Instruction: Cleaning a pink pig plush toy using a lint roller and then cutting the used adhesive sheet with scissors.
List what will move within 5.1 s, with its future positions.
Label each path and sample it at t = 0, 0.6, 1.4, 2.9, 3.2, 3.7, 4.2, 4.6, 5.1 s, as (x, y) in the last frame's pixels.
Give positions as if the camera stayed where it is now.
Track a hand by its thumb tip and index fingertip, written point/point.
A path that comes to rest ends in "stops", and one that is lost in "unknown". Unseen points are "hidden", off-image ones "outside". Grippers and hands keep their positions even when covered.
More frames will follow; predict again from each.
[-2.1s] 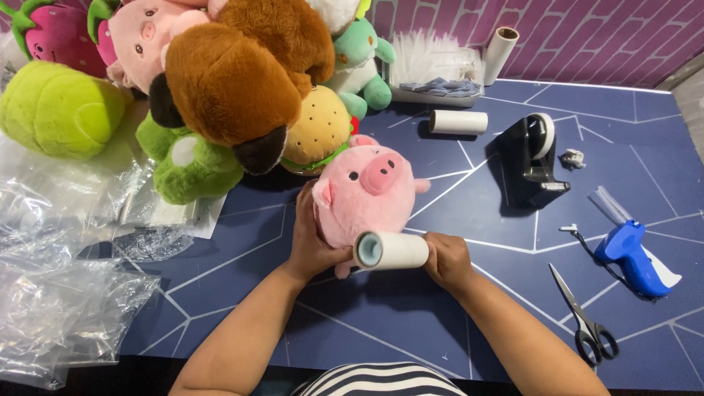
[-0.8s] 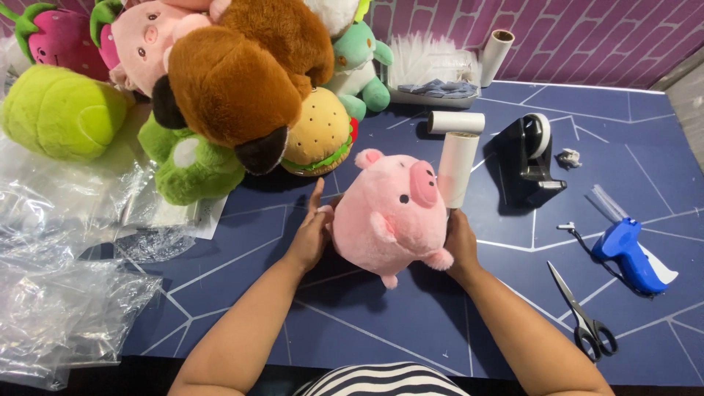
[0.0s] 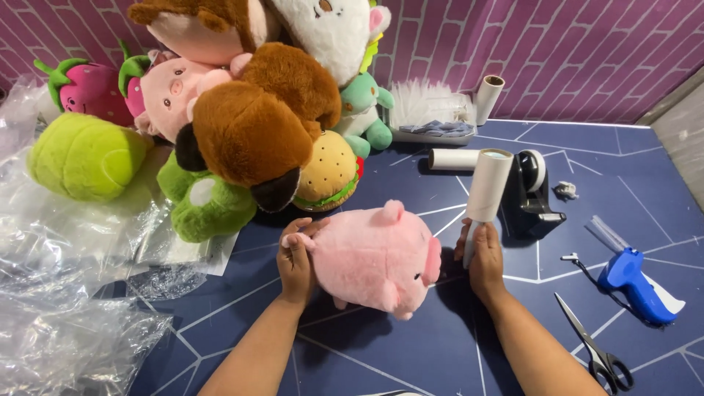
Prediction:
round pink pig plush: (372, 260) (392, 269) (404, 287) (368, 298) (374, 302) (363, 272) (364, 274) stops
white lint roller with handle: (487, 189) (456, 202) (379, 232) (395, 301) (371, 239) (393, 227) (390, 236) (414, 234) (387, 222)
left hand: (291, 235)/(312, 221) (359, 266)/(352, 236) (351, 272)/(358, 263) (328, 247)/(335, 251) (321, 246)/(330, 250) (307, 236)/(314, 238) (308, 234)/(318, 233) (311, 236)/(319, 235) (302, 236)/(313, 234)
right hand: (485, 226)/(464, 223) (499, 216)/(481, 242) (417, 200)/(439, 225) (414, 242)/(449, 263) (413, 214)/(430, 246) (426, 204)/(442, 243) (413, 214)/(426, 243) (423, 215)/(436, 242) (408, 213)/(412, 241)

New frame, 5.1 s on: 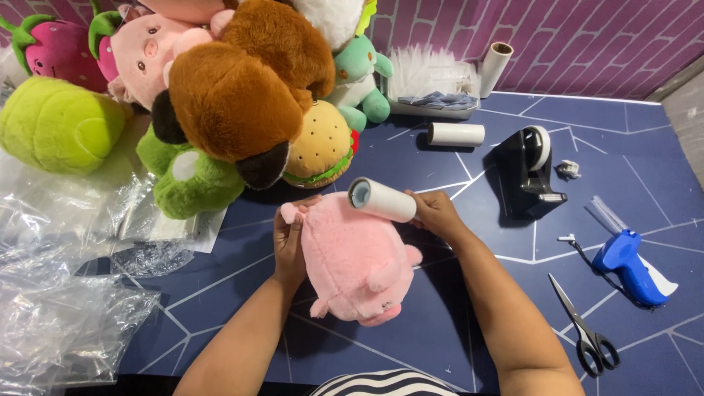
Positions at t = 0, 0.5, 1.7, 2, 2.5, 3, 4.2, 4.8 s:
round pink pig plush: (356, 259) (360, 258) (372, 258) (372, 261) (373, 262) (369, 252) (367, 253) (370, 260)
white lint roller with handle: (384, 200) (417, 185) (388, 179) (397, 231) (377, 208) (394, 274) (400, 287) (381, 219)
left hand: (294, 215)/(306, 213) (301, 216)/(313, 215) (325, 221)/(333, 210) (320, 218)/(331, 209) stops
right hand: (406, 192)/(409, 221) (432, 178)/(434, 210) (423, 174)/(418, 207) (423, 191)/(440, 218) (420, 185)/(440, 212) (425, 219)/(448, 238) (430, 227)/(443, 243) (421, 195)/(434, 219)

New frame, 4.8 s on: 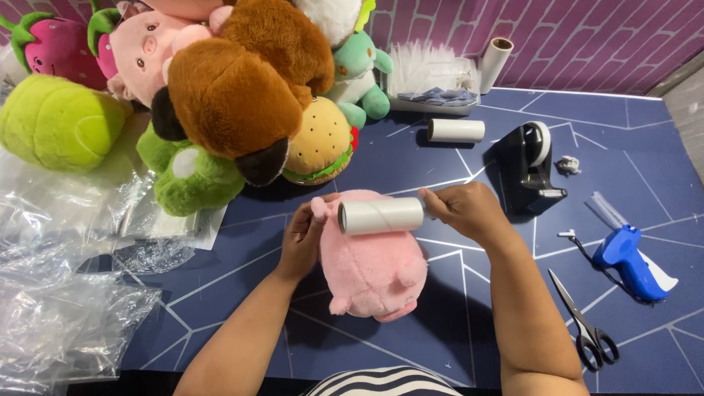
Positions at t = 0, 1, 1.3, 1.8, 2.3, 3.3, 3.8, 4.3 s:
white lint roller with handle: (382, 216) (387, 247) (381, 199) (386, 246) (376, 214) (383, 234) (380, 189) (396, 253)
right hand: (422, 191)/(435, 215) (424, 206)/(433, 222) (425, 181)/(435, 211) (421, 205)/(433, 226) (418, 191)/(430, 211) (419, 202)/(432, 226) (422, 174)/(429, 209) (424, 214)/(440, 234)

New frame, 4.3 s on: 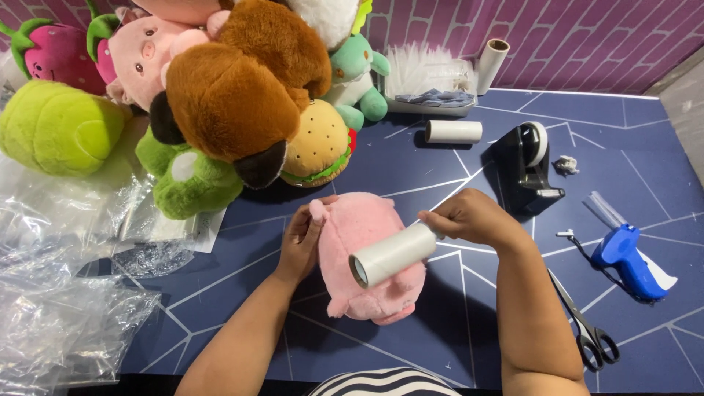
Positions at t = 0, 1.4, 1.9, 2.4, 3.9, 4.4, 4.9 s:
round pink pig plush: (368, 254) (360, 259) (353, 258) (351, 252) (345, 243) (343, 238) (336, 248)
white lint roller with handle: (394, 254) (380, 190) (396, 206) (387, 207) (377, 216) (394, 156) (392, 214)
left hand: (319, 215)/(328, 214) (304, 216)/(313, 220) (289, 227)/(297, 227) (287, 228)/(290, 228) (316, 205)/(316, 184) (311, 202)/(314, 182) (304, 207)/(313, 186)
right hand: (421, 214)/(437, 235) (405, 184)/(410, 215) (405, 193)/(425, 226) (408, 194)/(417, 220) (408, 190)/(422, 219) (410, 196)/(405, 210) (416, 247)/(417, 237)

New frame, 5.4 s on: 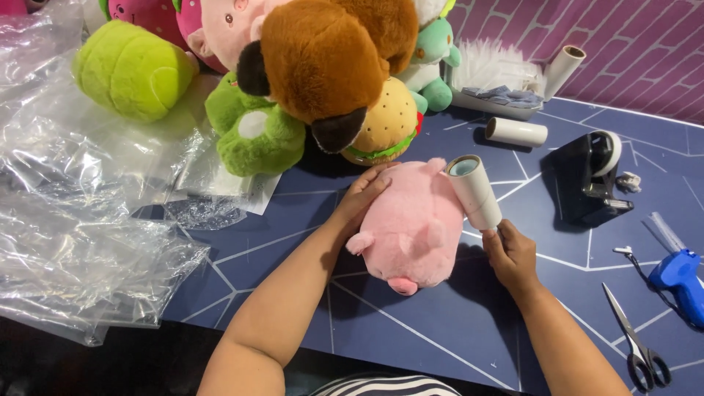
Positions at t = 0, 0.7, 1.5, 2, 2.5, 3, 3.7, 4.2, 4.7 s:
round pink pig plush: (410, 225) (410, 225) (410, 225) (410, 225) (410, 225) (408, 223) (411, 233) (414, 239) (415, 240)
white lint roller with handle: (474, 192) (471, 206) (464, 203) (462, 207) (459, 209) (462, 205) (467, 229) (472, 209) (488, 216)
large brown plush with dark feet: (332, 52) (332, 52) (341, 50) (342, 44) (353, 49) stops
left hand: (387, 178)/(397, 162) (367, 168)/(359, 162) (351, 110)/(367, 87) (324, 115)/(338, 110) (348, 139)/(337, 110) (424, 167)/(425, 158) (410, 191)/(418, 180) (404, 192)/(414, 180) (404, 192)/(413, 178)
right hand: (489, 231)/(485, 241) (491, 235)/(486, 235) (485, 236)/(480, 229) (485, 238)/(483, 228) (485, 238)/(482, 230) (489, 235)/(489, 224) (501, 245)/(499, 240) (512, 229)/(500, 246) (532, 227)/(506, 248)

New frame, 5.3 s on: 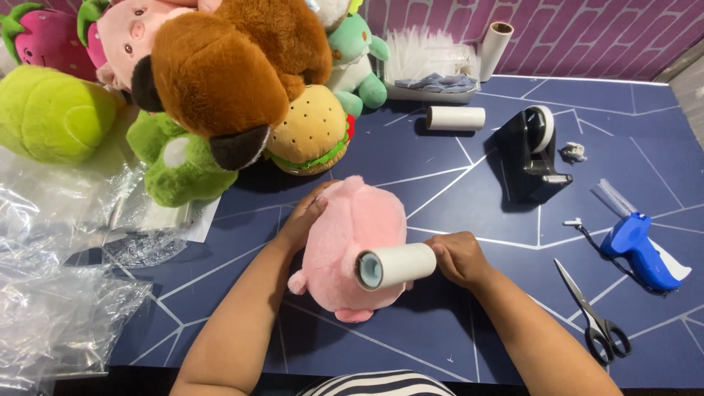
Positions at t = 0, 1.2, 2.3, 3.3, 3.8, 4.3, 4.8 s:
round pink pig plush: (354, 247) (341, 255) (339, 256) (340, 257) (342, 258) (361, 244) (364, 247)
white lint roller with handle: (396, 265) (371, 299) (392, 216) (394, 201) (392, 203) (424, 190) (411, 202)
left hand: (325, 202)/(345, 187) (322, 193)/(350, 190) (321, 187)/(338, 190) (313, 188)/(338, 193) (351, 199)/(355, 179) (320, 190)/(332, 197) (317, 187)/(335, 196)
right hand: (437, 241)/(428, 260) (413, 277)/(407, 273) (426, 237)/(422, 259) (421, 232)/(415, 244) (422, 231)/(421, 246) (452, 222)/(443, 232) (445, 226)/(450, 214)

